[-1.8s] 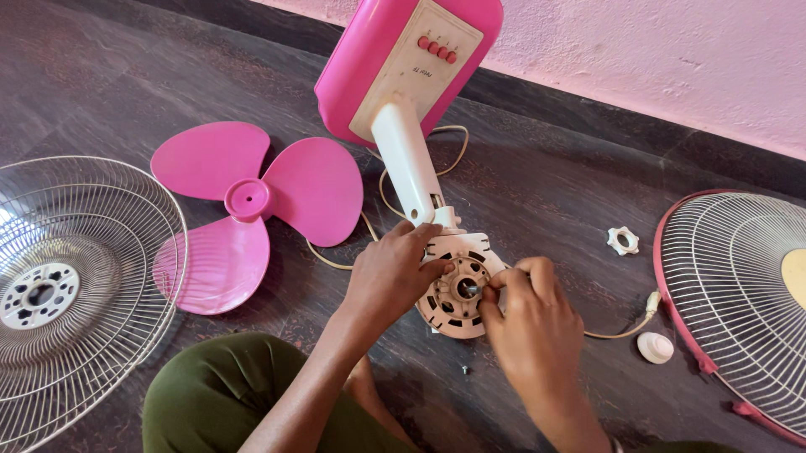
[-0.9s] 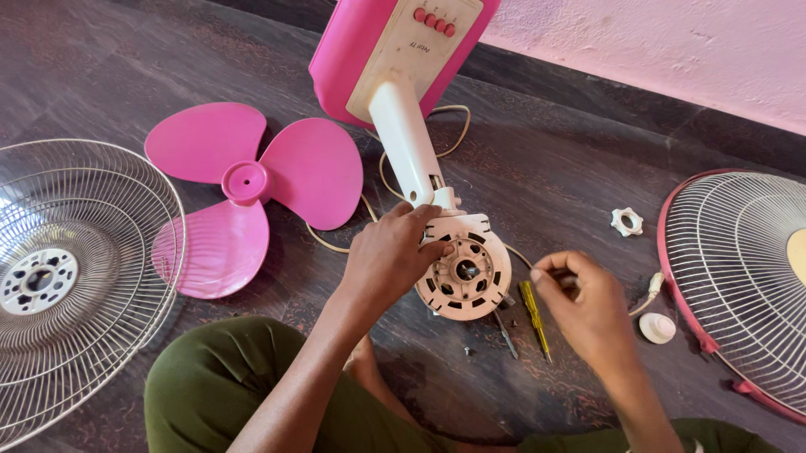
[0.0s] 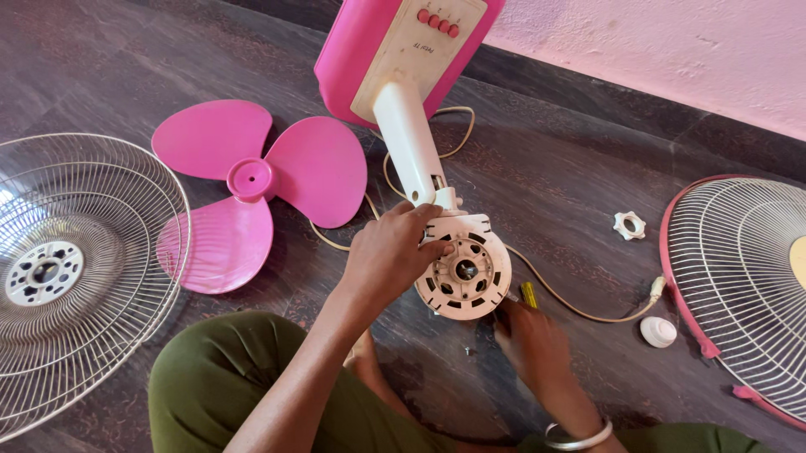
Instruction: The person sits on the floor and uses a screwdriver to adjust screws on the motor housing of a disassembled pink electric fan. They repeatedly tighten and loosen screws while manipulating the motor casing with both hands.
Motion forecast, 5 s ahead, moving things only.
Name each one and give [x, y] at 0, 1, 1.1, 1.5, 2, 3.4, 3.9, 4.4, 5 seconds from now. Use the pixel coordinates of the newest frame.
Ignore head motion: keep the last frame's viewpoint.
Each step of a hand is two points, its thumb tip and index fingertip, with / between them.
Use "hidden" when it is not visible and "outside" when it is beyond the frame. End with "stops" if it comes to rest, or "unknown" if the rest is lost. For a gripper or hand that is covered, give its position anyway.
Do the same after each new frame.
grey metal screwdriver shaft: hidden [543, 272] [544, 272] [550, 273] [541, 276] [504, 261] stops
right hand: [500, 325]/[504, 313] [528, 278]/[536, 260] [526, 278]/[535, 259] [533, 277]/[538, 260] [524, 281]/[531, 265] [504, 262]/[505, 246] [521, 261]/[535, 242] [537, 261]/[555, 221] [531, 258]/[552, 231]

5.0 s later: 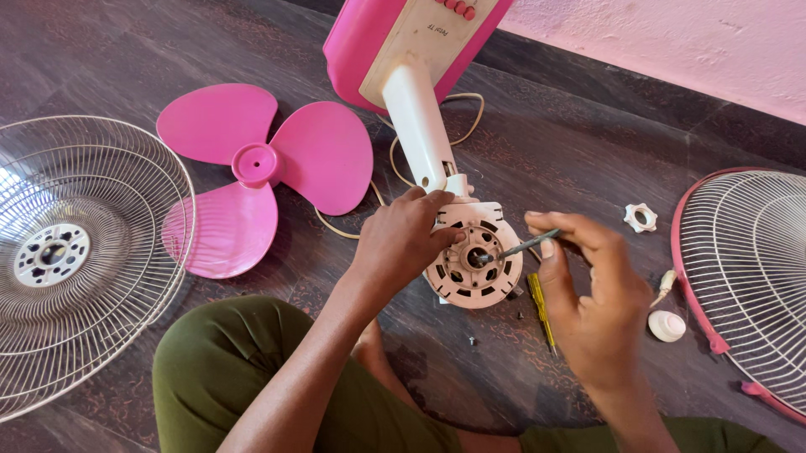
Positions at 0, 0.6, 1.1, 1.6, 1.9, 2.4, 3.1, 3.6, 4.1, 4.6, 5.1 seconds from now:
grey metal screwdriver shaft: [526, 244] [577, 242] [512, 295] [486, 316] [478, 324] stops
right hand: [544, 245]/[567, 217] [604, 239]/[637, 207] [540, 269]/[543, 264] [526, 316]/[530, 314] [519, 329]/[528, 310] [538, 280]/[534, 261] [512, 275]/[492, 244] [508, 258]/[495, 252] [508, 256]/[491, 247] [509, 277]/[516, 267] [499, 265]/[510, 257]

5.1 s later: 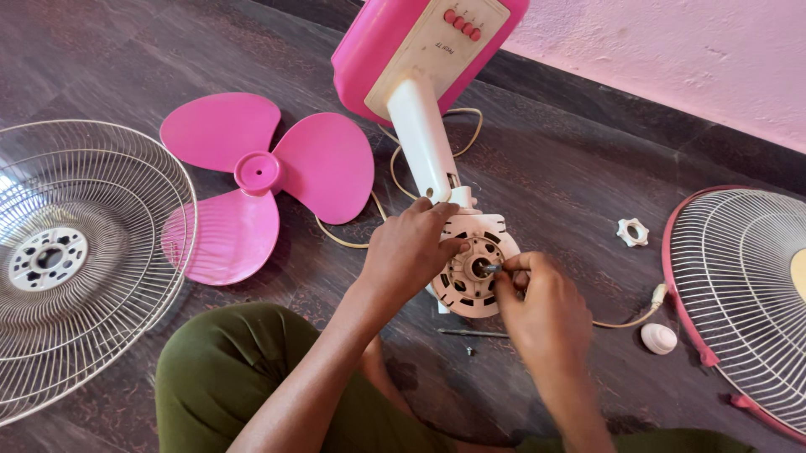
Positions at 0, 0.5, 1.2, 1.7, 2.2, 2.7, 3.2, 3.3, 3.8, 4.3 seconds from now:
left hand: [463, 248]/[452, 211] [461, 249]/[451, 212] [465, 247]/[450, 208] [464, 247]/[450, 208] [467, 245]/[452, 210] [470, 246]/[452, 210] [470, 245]/[453, 210] [470, 244]/[452, 209] [469, 244]/[457, 205] [464, 277]/[489, 254]

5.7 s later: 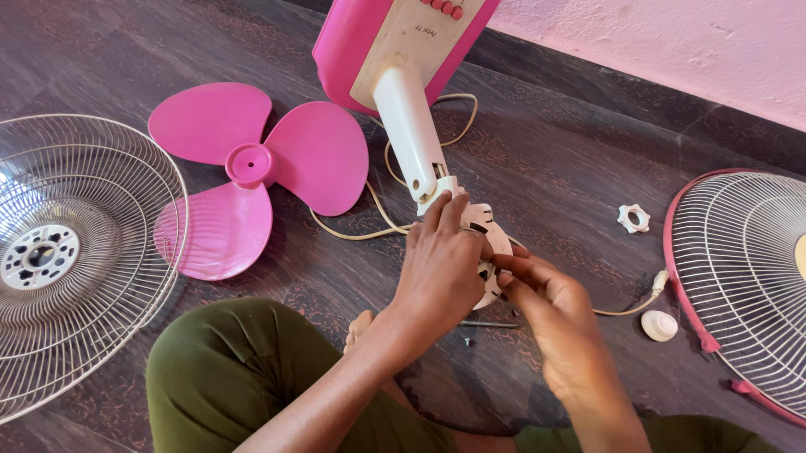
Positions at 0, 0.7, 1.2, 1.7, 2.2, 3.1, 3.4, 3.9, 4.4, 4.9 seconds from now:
left hand: [473, 269]/[482, 255] [465, 268]/[479, 257] [468, 278]/[486, 255] [466, 265]/[494, 248] [484, 261]/[508, 237] [477, 252]/[505, 236] [466, 294]/[475, 260] [493, 284]/[485, 269] [527, 245]/[492, 253] [515, 271]/[492, 245]
right hand: [505, 277]/[492, 261] [521, 278]/[506, 256] [479, 300]/[520, 239] [459, 312]/[528, 232] [455, 311]/[525, 234] [440, 307]/[512, 236] [454, 296]/[515, 232] [453, 293]/[515, 233] [454, 289]/[513, 237] [464, 287]/[517, 234]

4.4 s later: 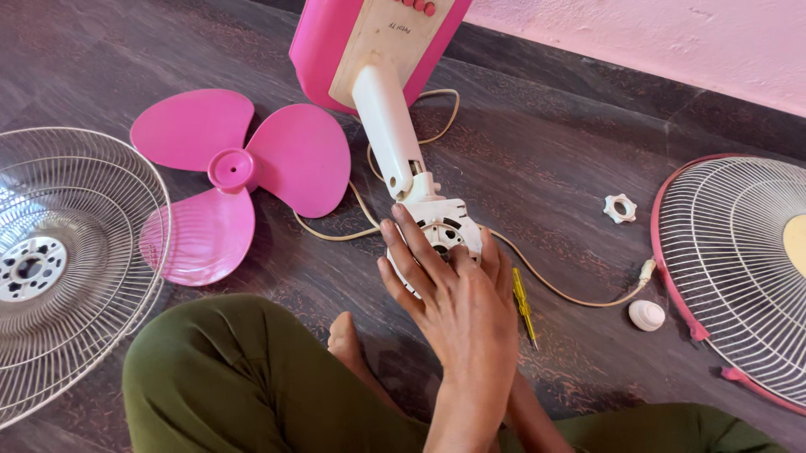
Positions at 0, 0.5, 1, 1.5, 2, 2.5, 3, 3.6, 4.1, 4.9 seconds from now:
yellow screwdriver: [524, 306] [524, 306] [524, 306] [524, 306] [514, 292] [557, 256] [526, 288] [497, 314] stops
left hand: [484, 244]/[453, 254] [474, 270]/[452, 245] [450, 279]/[445, 222] [447, 278]/[448, 237] [441, 272]/[446, 239] [436, 276]/[449, 248] [442, 272]/[451, 245] stops
right hand: [421, 291]/[475, 236] [430, 289]/[479, 233] [422, 315]/[479, 223] [526, 314]/[513, 295] [516, 307]/[526, 288] [546, 257]/[546, 255] [514, 286]/[528, 281] [489, 314]/[511, 309] [490, 315]/[513, 309] [488, 319]/[502, 297]

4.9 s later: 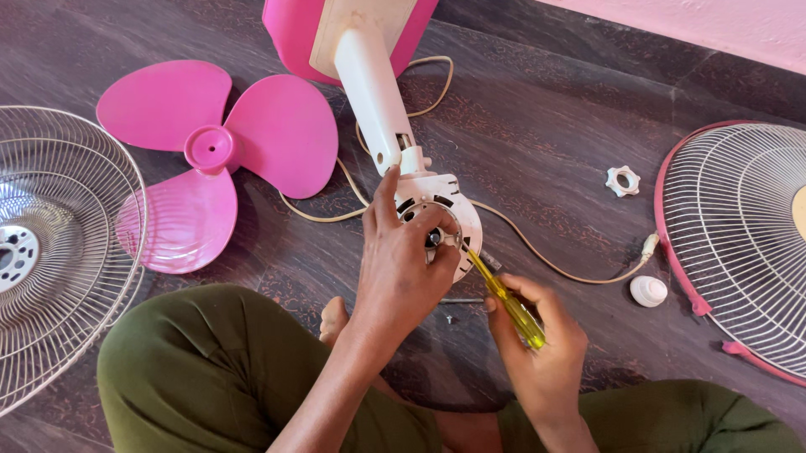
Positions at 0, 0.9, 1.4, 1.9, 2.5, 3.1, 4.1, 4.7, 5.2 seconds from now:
yellow screwdriver: [504, 296] [502, 293] [498, 296] [484, 284] [494, 288] [521, 250] [479, 231] stops
right hand: [492, 302]/[507, 279] [492, 296]/[505, 276] [486, 299]/[505, 279] [485, 304]/[486, 273] [492, 296]/[486, 273] [484, 259]/[496, 240] [471, 248]/[475, 224] stops

